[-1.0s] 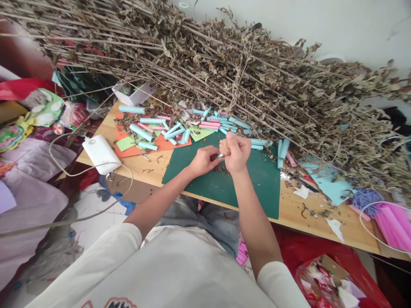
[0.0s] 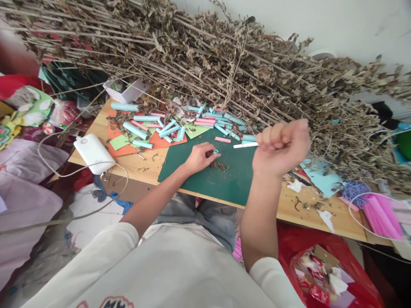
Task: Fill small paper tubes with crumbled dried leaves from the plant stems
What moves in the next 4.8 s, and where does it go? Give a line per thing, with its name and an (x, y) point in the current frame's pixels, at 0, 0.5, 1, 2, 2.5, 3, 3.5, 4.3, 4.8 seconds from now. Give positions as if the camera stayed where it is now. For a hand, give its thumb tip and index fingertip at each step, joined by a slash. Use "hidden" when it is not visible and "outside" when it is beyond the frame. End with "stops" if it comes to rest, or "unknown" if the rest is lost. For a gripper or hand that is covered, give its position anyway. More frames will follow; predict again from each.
white pen-like rod: (250, 145) (240, 163) (242, 154) stops
right hand: (296, 121)/(280, 145) (245, 150)/(246, 147) (226, 168)/(225, 163) (221, 150)/(218, 148) (218, 153)/(215, 151) (217, 155)/(212, 152) (219, 151)/(217, 152) (217, 157)/(217, 155) (224, 169)/(224, 166)

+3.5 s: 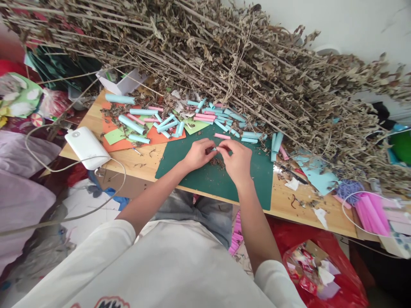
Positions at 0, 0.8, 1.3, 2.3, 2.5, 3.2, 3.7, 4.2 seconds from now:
right hand: (219, 147)/(217, 148) (217, 153)/(217, 151) (223, 165)/(224, 162) (218, 151)/(218, 142) (219, 150)/(214, 148) (219, 147)/(216, 147) (216, 154)/(213, 150) (217, 151)/(217, 142)

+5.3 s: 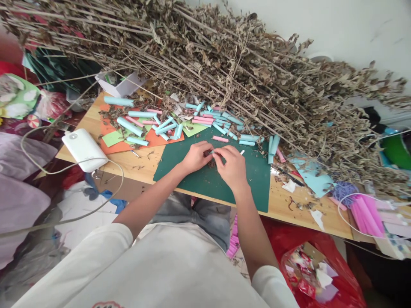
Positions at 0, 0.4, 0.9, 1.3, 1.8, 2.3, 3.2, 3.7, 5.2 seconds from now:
right hand: (215, 154)/(212, 152) (217, 151)/(213, 151) (223, 165)/(222, 160) (220, 162)/(218, 158) (227, 154)/(222, 153) (217, 153)/(213, 152) (218, 154)/(215, 149) (218, 153)/(214, 153) (253, 152)/(251, 153)

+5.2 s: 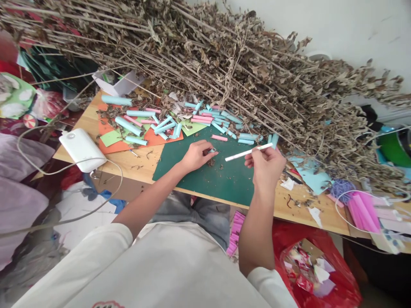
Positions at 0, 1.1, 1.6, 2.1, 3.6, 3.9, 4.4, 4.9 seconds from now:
white pen-like rod: (249, 152) (222, 144) (223, 143) (221, 143) stops
right hand: (252, 150)/(250, 152) (223, 145)/(220, 147) (221, 144)/(218, 143) (220, 142)/(217, 143) (219, 143)/(215, 144) (220, 143)/(217, 142) (220, 142)/(215, 140) (219, 143)/(213, 140)

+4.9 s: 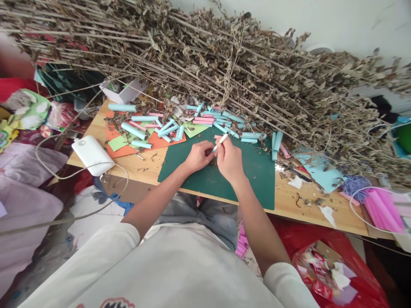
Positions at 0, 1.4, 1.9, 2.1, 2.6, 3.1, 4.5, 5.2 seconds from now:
white pen-like rod: (220, 142) (220, 143) (218, 142) (219, 142) (221, 142) (274, 148) (241, 154) (241, 154)
left hand: (215, 153)/(210, 156) (214, 152)/(210, 155) (214, 153)/(210, 155) (213, 153)/(210, 155) (215, 153)/(210, 156) (218, 153)/(212, 155) (218, 151)/(218, 151) (219, 155)/(219, 156)
right hand: (220, 143)/(214, 141) (219, 143)/(213, 141) (218, 143)/(213, 141) (219, 143)/(214, 140) (220, 143)/(214, 141) (277, 147)/(264, 149) (223, 161)/(220, 162) (222, 155)/(221, 153)

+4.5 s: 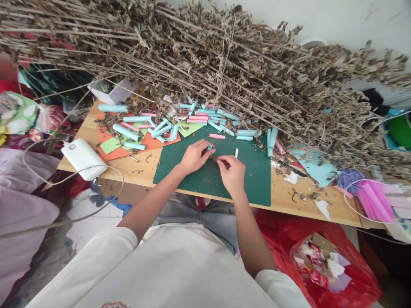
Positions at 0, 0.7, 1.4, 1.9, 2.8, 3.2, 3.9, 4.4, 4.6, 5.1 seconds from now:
right hand: (220, 160)/(216, 161) (218, 154)/(218, 152) (222, 153)/(222, 151) (218, 153)/(214, 150) (217, 153)/(216, 150) (215, 153)/(212, 152) (217, 151)/(214, 151) (218, 151)/(214, 150) (219, 150)/(215, 150) (218, 154)/(217, 147)

